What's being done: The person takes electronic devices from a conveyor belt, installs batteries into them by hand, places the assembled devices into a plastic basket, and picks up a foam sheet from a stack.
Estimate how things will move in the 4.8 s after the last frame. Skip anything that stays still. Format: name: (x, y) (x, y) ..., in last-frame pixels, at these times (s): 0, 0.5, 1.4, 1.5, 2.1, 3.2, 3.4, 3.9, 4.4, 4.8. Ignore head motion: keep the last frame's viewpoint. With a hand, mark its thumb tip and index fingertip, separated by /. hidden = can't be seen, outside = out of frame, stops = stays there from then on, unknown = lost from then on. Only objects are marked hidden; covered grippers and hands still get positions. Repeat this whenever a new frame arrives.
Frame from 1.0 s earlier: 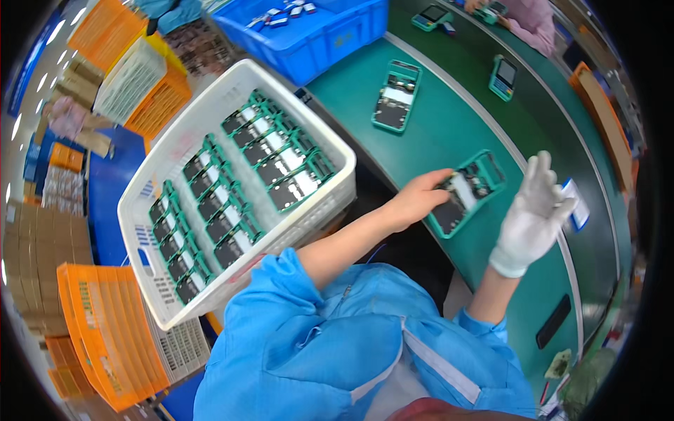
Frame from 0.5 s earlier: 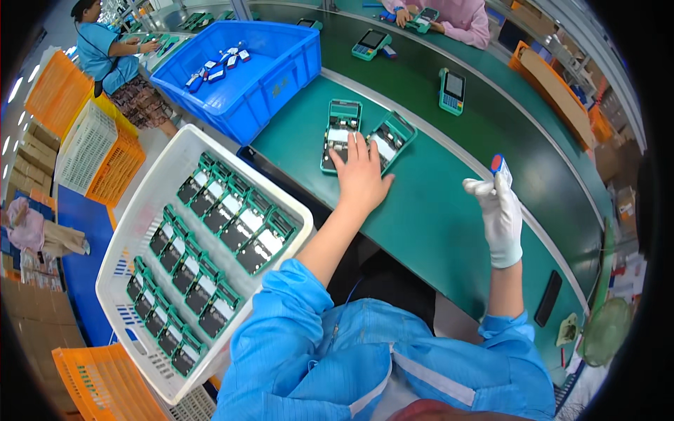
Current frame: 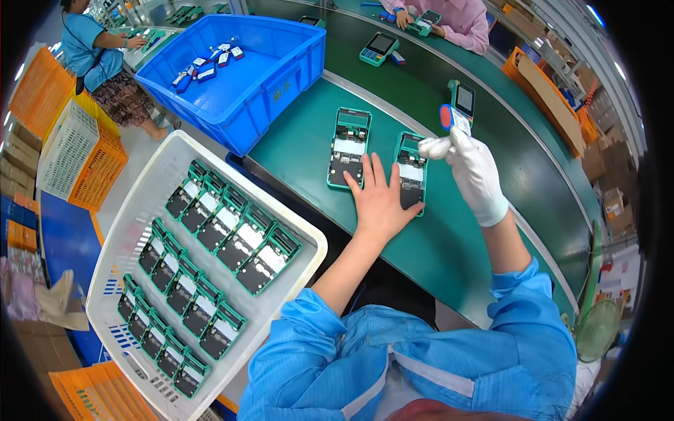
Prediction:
green handheld terminal: (411, 173) (382, 140) (359, 140) stops
green handheld terminal: (462, 103) (462, 103) (471, 123) (473, 128) (468, 222) (452, 255) (464, 258) (454, 271) (441, 199) (405, 183)
blue battery pack with white label: (454, 119) (446, 139) hidden hidden hidden hidden hidden hidden hidden hidden
blue battery pack with white label: hidden hidden (455, 122) (450, 125) (447, 222) (451, 263) (458, 258) (456, 255) (546, 240) hidden
left hand: (418, 204)/(394, 165) (376, 176)/(362, 148) (386, 195)/(381, 179) (383, 194)/(380, 179) (455, 231)/(452, 193) (440, 235)/(439, 217) (455, 266)/(452, 235) (433, 258)/(430, 235) (406, 202)/(410, 189) (401, 201)/(390, 177)
right hand: (458, 129)/(431, 151) (442, 149)/(434, 176) (477, 121)/(478, 115) (481, 127)/(474, 119) (472, 223)/(480, 199) (449, 254)/(460, 236) (459, 251)/(459, 239) (457, 248)/(462, 235) (531, 231)/(512, 239) (401, 160)/(394, 160)

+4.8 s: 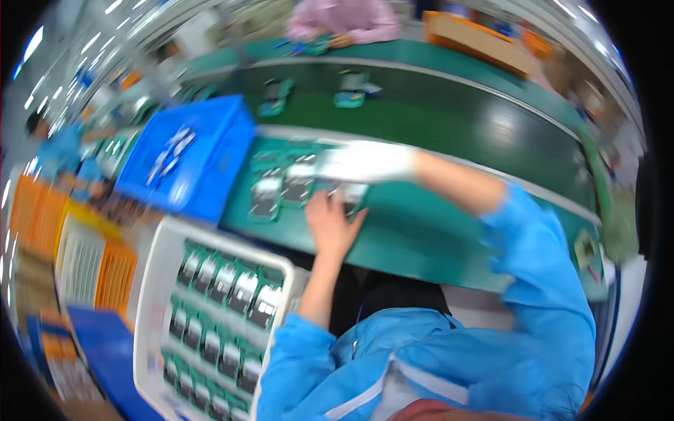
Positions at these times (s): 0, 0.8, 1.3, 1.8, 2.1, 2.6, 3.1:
green handheld terminal: (347, 189) hidden hidden hidden hidden hidden (609, 297)
left hand: (354, 205)/(334, 190) (355, 204)/(344, 186) (502, 287)/(503, 274) (501, 287)/(504, 279) (502, 285)/(505, 279) (506, 284)/(507, 277) (620, 274)/(603, 213)
right hand: (315, 175)/(320, 176) (561, 281)/(554, 273) (608, 293)/(612, 290) (622, 269)/(625, 265) (623, 262)/(626, 261) unknown

